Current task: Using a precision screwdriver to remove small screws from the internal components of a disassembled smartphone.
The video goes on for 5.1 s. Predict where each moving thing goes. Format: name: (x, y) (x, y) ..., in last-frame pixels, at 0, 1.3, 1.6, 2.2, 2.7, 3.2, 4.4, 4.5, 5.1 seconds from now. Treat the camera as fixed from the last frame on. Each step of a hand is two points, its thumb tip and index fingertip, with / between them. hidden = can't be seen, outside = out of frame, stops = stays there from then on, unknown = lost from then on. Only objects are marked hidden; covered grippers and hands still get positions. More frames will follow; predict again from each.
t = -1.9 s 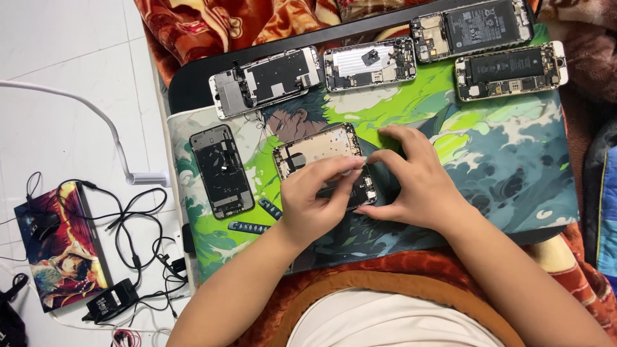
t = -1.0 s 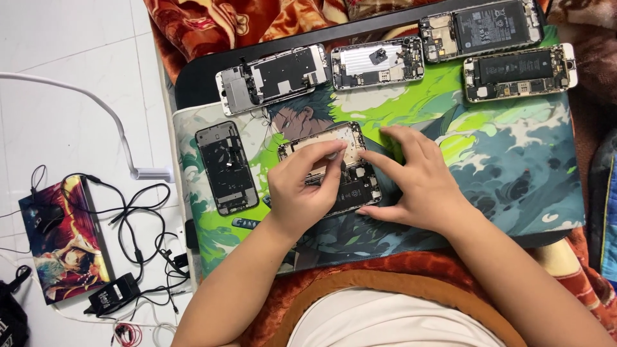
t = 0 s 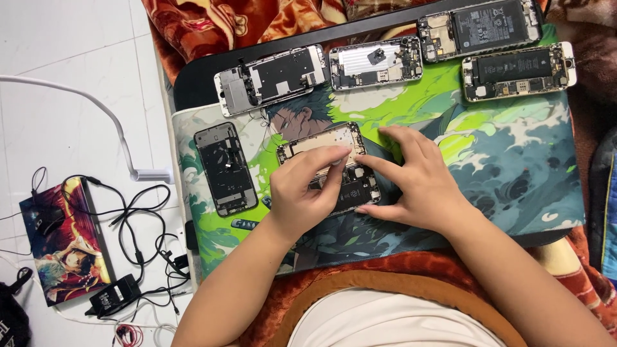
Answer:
small precision screwdriver: (342, 162) (350, 168) (354, 167) (353, 162) (336, 146) (353, 152) (365, 163) (366, 164) (357, 160)
left hand: (341, 155)/(348, 146) (357, 162)/(365, 158) (363, 165)/(362, 163) (351, 158)/(361, 156) (330, 144)/(332, 129) (350, 147)/(357, 132) (359, 162)/(364, 148) (362, 165)/(370, 153) (351, 162)/(359, 146)
right hand: (358, 207)/(359, 158) (364, 201)/(365, 155) (358, 203)/(362, 156) (359, 200)/(362, 157) (359, 204)/(362, 159) (372, 176)/(378, 149) (377, 164)/(376, 163) (377, 165)/(375, 165) (358, 205)/(370, 147)

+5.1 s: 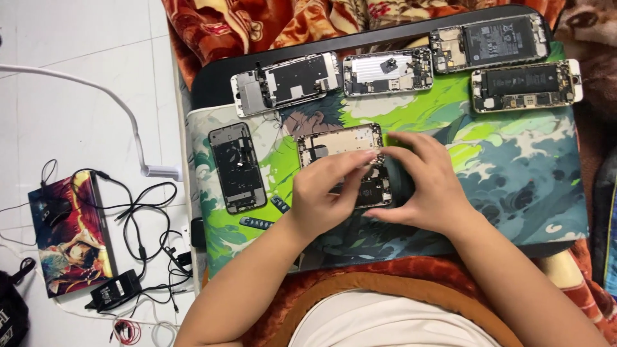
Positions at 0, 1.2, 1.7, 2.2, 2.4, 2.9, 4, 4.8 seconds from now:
small precision screwdriver: (370, 162) (380, 176) (378, 179) (377, 176) (377, 180) (345, 157) (361, 163) (368, 166)
left hand: (364, 164)/(373, 149) (383, 172)/(388, 172) (378, 177)/(391, 179) (375, 177)/(391, 175) (386, 178)/(385, 178) (339, 150)/(342, 137) (357, 155)/(357, 145) (362, 158)/(362, 148)
right hand: (367, 209)/(382, 152) (368, 203)/(377, 161) (367, 204)/(376, 161) (365, 204)/(377, 161) (366, 204)/(375, 161) (366, 206)/(374, 162) (376, 179)/(380, 165) (377, 177)/(379, 171)

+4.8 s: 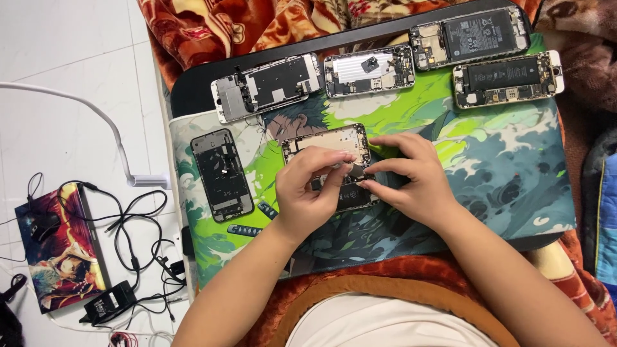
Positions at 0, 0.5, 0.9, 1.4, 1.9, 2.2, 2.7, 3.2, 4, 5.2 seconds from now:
small precision screwdriver: (352, 169) (351, 168) (356, 171) (360, 175) (369, 185) (370, 184) (368, 184) (348, 168) (333, 156) (344, 161)
left hand: (347, 161)/(345, 151) (347, 160)/(343, 150) (356, 168)/(359, 155) (363, 173)/(369, 162) (377, 180)/(381, 175) (371, 179)/(385, 177) (370, 180)/(383, 176) (343, 161)/(347, 152) (324, 148)/(316, 130) (334, 154)/(327, 135)
right hand: (365, 177)/(366, 172) (366, 178)/(367, 173) (368, 211)/(382, 167) (364, 207)/(386, 175) (365, 204)/(387, 173) (366, 204)/(385, 172) (367, 204)/(385, 172) (366, 207)/(385, 177) (362, 180)/(366, 169) (365, 176)/(368, 177)

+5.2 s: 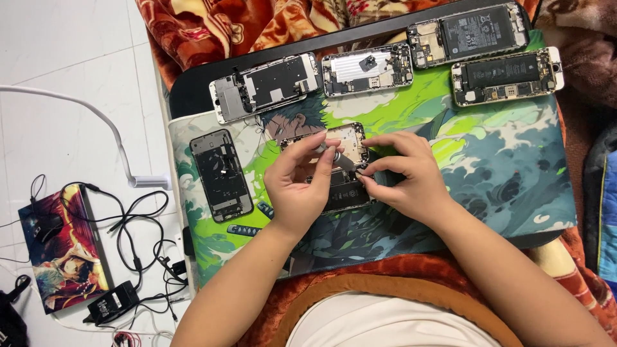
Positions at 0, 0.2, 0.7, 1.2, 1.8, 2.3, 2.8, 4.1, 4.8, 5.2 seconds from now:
small precision screwdriver: (341, 159) (342, 159) (365, 188) (367, 188) (365, 186) (363, 184) stops
left hand: (332, 152)/(324, 133) (332, 153)/(324, 134) (362, 186)/(370, 175) (362, 187)/(374, 176) (374, 199)/(389, 194) (359, 185)/(366, 176) (355, 180)/(359, 172) stops
right hand: (364, 174)/(366, 175) (362, 178)/(365, 171) (363, 203)/(386, 176) (365, 203)/(387, 177) (365, 199)/(388, 180) (364, 206)/(380, 181) (366, 191)/(363, 189) stops

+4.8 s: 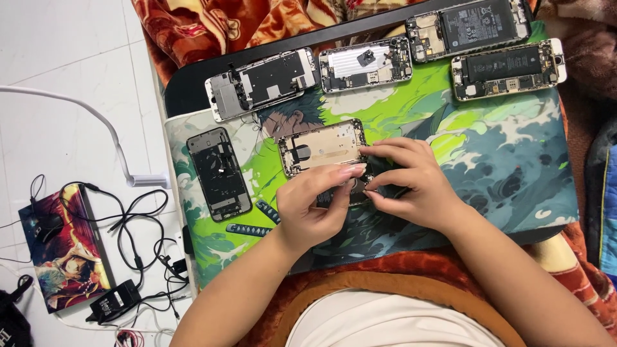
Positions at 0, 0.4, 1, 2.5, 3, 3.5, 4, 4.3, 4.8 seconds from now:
small precision screwdriver: (357, 182) (357, 183) (362, 184) hidden hidden hidden hidden (327, 149) (331, 142)
left hand: (353, 178)/(357, 169) (354, 179)/(358, 170) (358, 181)/(365, 174) (375, 197)/(387, 191) (372, 204)/(386, 210) (388, 209)/(396, 209) (377, 204)/(397, 202) (329, 152)/(328, 133) (336, 143)/(338, 123)
right hand: (363, 191)/(365, 188) (363, 191)/(366, 189) (361, 206)/(373, 174) (365, 198)/(388, 178) (365, 194)/(389, 182) (370, 188)/(391, 182) (360, 198)/(390, 180) (357, 204)/(387, 181) (357, 205)/(387, 182)

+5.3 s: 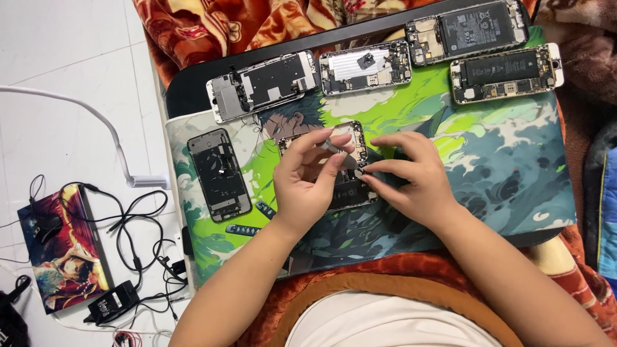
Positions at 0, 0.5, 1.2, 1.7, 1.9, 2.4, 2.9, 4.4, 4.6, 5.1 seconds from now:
small precision screwdriver: (342, 157) (353, 162) (358, 166) (358, 166) (358, 166) (357, 167) (315, 160) (323, 175) stops
left hand: (340, 154)/(331, 130) (352, 163)/(344, 142) (359, 169)/(357, 150) (355, 168)/(353, 148) (354, 168)/(352, 148) (355, 168)/(351, 148) (320, 152)/(319, 137) (333, 164)/(340, 161) (339, 171)/(344, 169) (336, 166)/(341, 163)
right hand: (365, 172)/(365, 169) (368, 170)/(367, 171) (368, 172)/(367, 170) (371, 172)/(370, 173) (370, 172)/(371, 173) (367, 179)/(371, 169) (358, 202)/(374, 165) stops

